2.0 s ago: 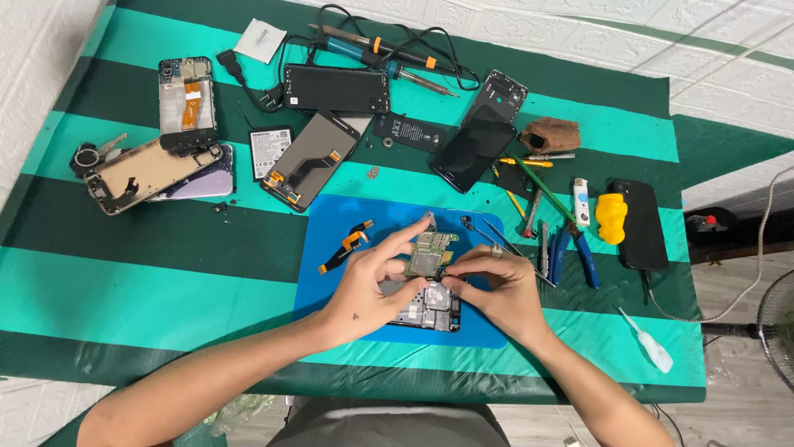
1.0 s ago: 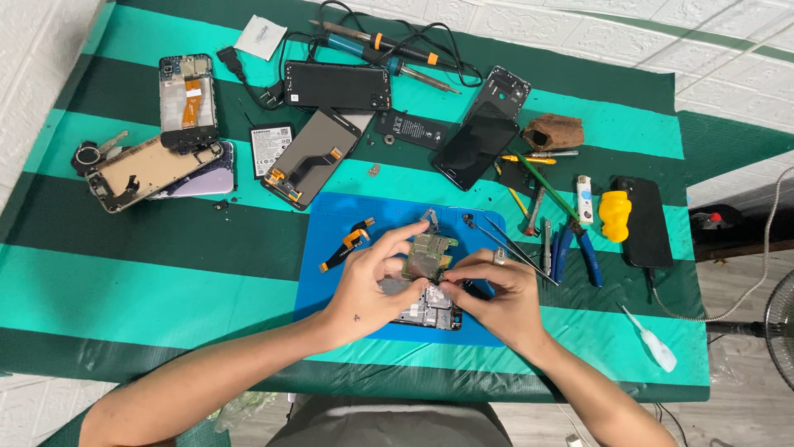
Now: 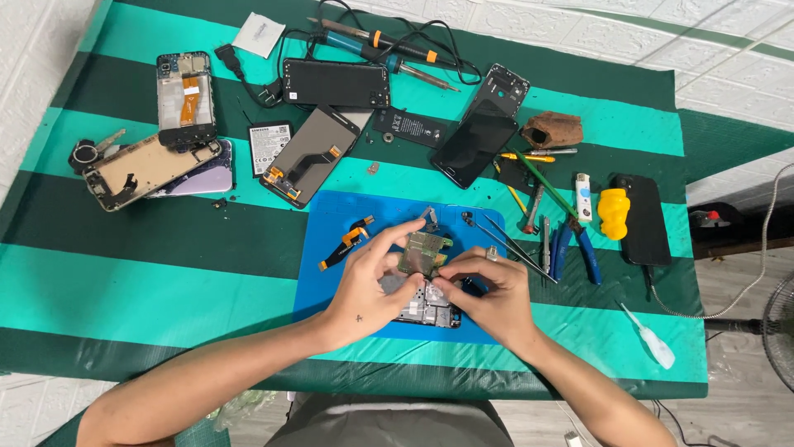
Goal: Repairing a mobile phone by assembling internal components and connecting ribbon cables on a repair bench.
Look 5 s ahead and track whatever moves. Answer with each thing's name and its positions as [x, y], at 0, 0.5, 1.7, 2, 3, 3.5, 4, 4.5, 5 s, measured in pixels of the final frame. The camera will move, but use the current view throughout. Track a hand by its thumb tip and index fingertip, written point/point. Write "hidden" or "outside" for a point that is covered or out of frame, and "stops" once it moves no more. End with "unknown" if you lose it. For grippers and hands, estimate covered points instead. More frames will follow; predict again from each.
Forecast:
green phone motherboard: [424, 253] [425, 255] [431, 266] [429, 263] [429, 256] [431, 253] [429, 252] [423, 246] [436, 276]
left hand: [416, 278]/[424, 223] [414, 274]/[423, 222] [418, 280]/[439, 242] [414, 280]/[435, 237] [424, 280]/[433, 225] [428, 279]/[437, 224] [420, 277]/[430, 220] [418, 277]/[418, 210] [433, 318]/[437, 242]
right hand: [438, 280]/[437, 275] [434, 280]/[444, 259] [432, 285]/[437, 276] [430, 281]/[436, 268] [440, 280]/[441, 258] [439, 276]/[443, 254] [439, 278]/[440, 250] [443, 281]/[451, 227] [460, 273]/[455, 269]

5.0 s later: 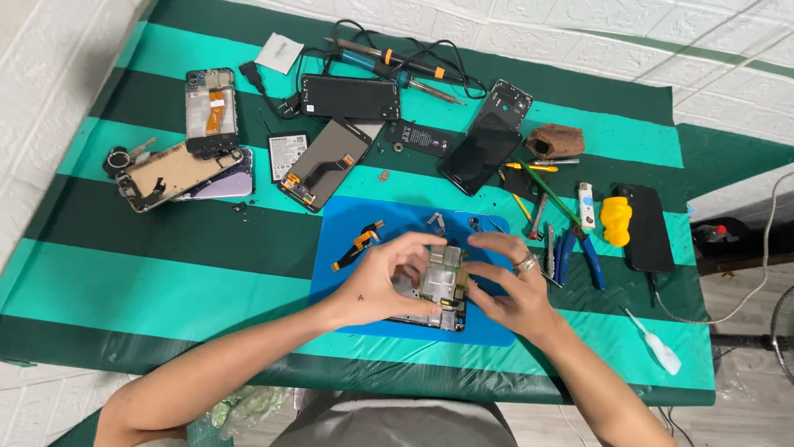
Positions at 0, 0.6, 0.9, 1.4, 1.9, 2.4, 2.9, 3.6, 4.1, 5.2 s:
green phone motherboard: [443, 274] [455, 271] [476, 234] [470, 238] [457, 242] [455, 262] [455, 263] [442, 269] [411, 228] [419, 234]
open phone chassis with silver interior: [418, 308] [424, 300] [419, 304] [417, 283] [415, 276] [410, 280] stops
left hand: [440, 314]/[445, 243] [444, 331]/[446, 250] [416, 342]/[436, 264] [421, 312]/[426, 236] [428, 280]/[435, 228] [418, 271]/[436, 237] [426, 281]/[438, 242] [429, 298]/[442, 239] [419, 265]/[404, 192] [402, 270]/[407, 202]
right hand: [466, 272]/[461, 268] [475, 268]/[476, 270] [497, 245]/[496, 245] [494, 249]/[487, 239] [473, 264]/[472, 244] [474, 286]/[462, 283] [473, 287]/[464, 290] [473, 279]/[467, 279] [470, 252]/[469, 248] [466, 273]/[469, 268]

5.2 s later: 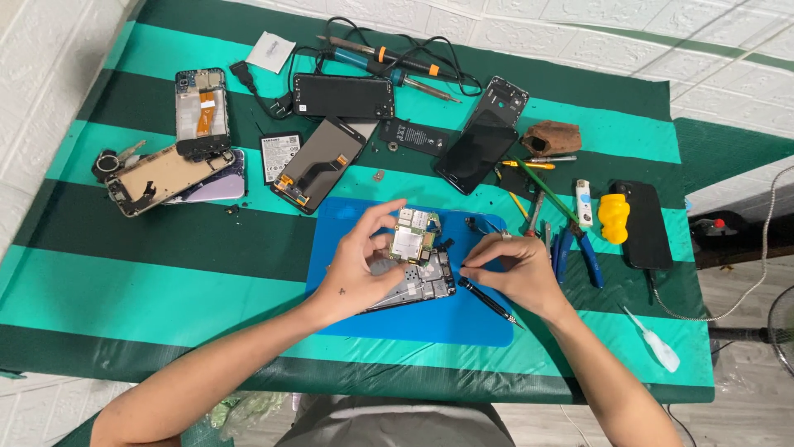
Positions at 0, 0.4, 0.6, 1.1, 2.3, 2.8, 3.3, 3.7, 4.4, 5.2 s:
green phone motherboard: [416, 235] [415, 237] [415, 238] [419, 250] [425, 260] [425, 263] [430, 265] [429, 275] [430, 279] [423, 260]
left hand: [399, 271]/[402, 203] [401, 272]/[405, 204] [406, 273]/[406, 206] [410, 268]/[419, 221] [427, 271]/[434, 244] [427, 270]/[434, 248] [432, 274]/[436, 256] [428, 277]/[440, 266] [431, 277]/[448, 273] [420, 268]/[430, 245]
right hand: [463, 274]/[466, 269] [475, 252]/[461, 246] [471, 259]/[468, 248] [455, 278]/[455, 266] [440, 278]/[442, 271] [437, 280]/[438, 273] [438, 280]/[441, 266] [438, 285]/[439, 277] [440, 281]/[445, 283] [449, 279]/[444, 271]

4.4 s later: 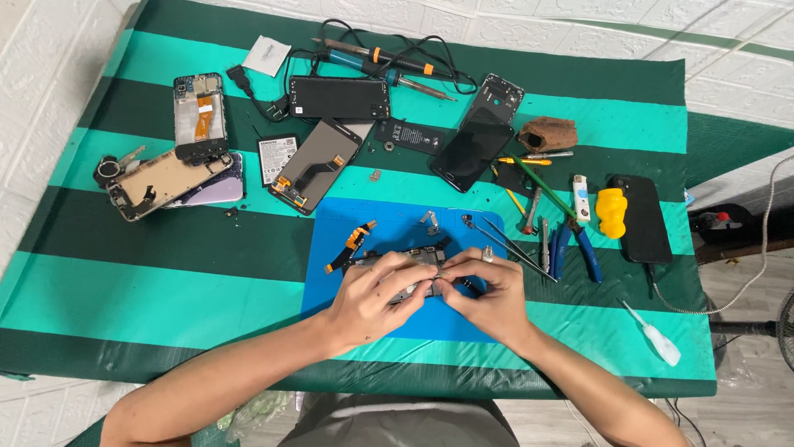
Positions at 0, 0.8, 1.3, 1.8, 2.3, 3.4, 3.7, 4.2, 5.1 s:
green phone motherboard: [424, 276] [418, 257] [403, 241] [403, 241] [410, 241] [450, 274] [454, 248] [455, 239] [474, 240]
open phone chassis with silver interior: [399, 281] [399, 281] [399, 281] [399, 281] [399, 281] [419, 276] [415, 274] [409, 261] [417, 250]
black precision screwdriver: [475, 288] [475, 288] [475, 288] [474, 290] [486, 267] hidden hidden hidden hidden
left hand: [425, 274]/[441, 269] [415, 266]/[423, 242] [406, 270]/[405, 208] [404, 269]/[403, 209] [416, 272]/[403, 213] [434, 308]/[440, 229] [412, 298]/[423, 236] [415, 283]/[409, 220] [408, 253]/[417, 230]
right hand: [436, 278]/[440, 279] [445, 276]/[439, 268] [495, 247]/[471, 240] [463, 288]/[462, 277] [476, 259]/[468, 254] [474, 257]/[469, 261] [477, 247]/[471, 249] [478, 250]/[473, 244] [497, 247]/[497, 242]

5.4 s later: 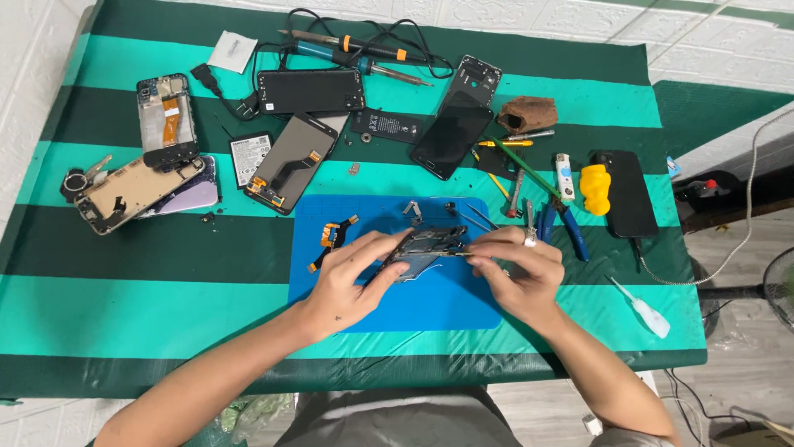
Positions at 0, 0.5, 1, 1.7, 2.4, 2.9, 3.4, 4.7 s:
green phone motherboard: [442, 252] [435, 257] [434, 258] [436, 256] [436, 257] [435, 258] [432, 260] [398, 263]
open phone chassis with silver interior: [409, 252] [411, 257] [413, 259] [415, 260] [416, 263] [416, 266] [414, 267] [370, 288]
left hand: [403, 261]/[413, 237] [402, 261]/[416, 238] [404, 267]/[416, 242] [401, 266]/[415, 260] [403, 265]/[417, 270] [403, 266]/[417, 270] [402, 267]/[413, 274] [380, 244]/[388, 236]

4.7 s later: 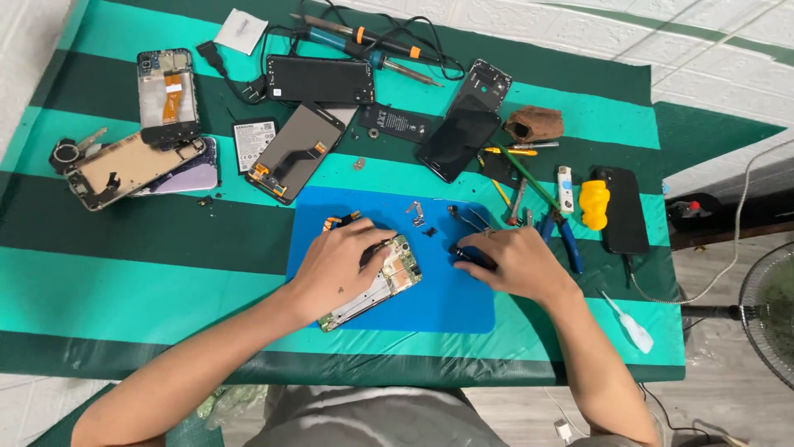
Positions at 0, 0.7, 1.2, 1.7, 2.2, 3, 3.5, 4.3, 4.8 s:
green phone motherboard: [399, 263] [404, 269] stops
open phone chassis with silver interior: [370, 286] [377, 276] [386, 277] [381, 273] stops
left hand: [384, 243]/[391, 235] [402, 296]/[401, 244] [400, 299]/[416, 247] [400, 298]/[406, 251] [400, 296]/[405, 247] [402, 294]/[408, 240] [397, 298]/[409, 239] stops
right hand: [457, 257]/[463, 245] [458, 258]/[461, 250] [455, 257]/[464, 253] [459, 255]/[444, 243] [464, 255]/[447, 240] [472, 251]/[456, 235] [471, 259]/[449, 241] [474, 238]/[445, 228] [476, 236]/[458, 230]

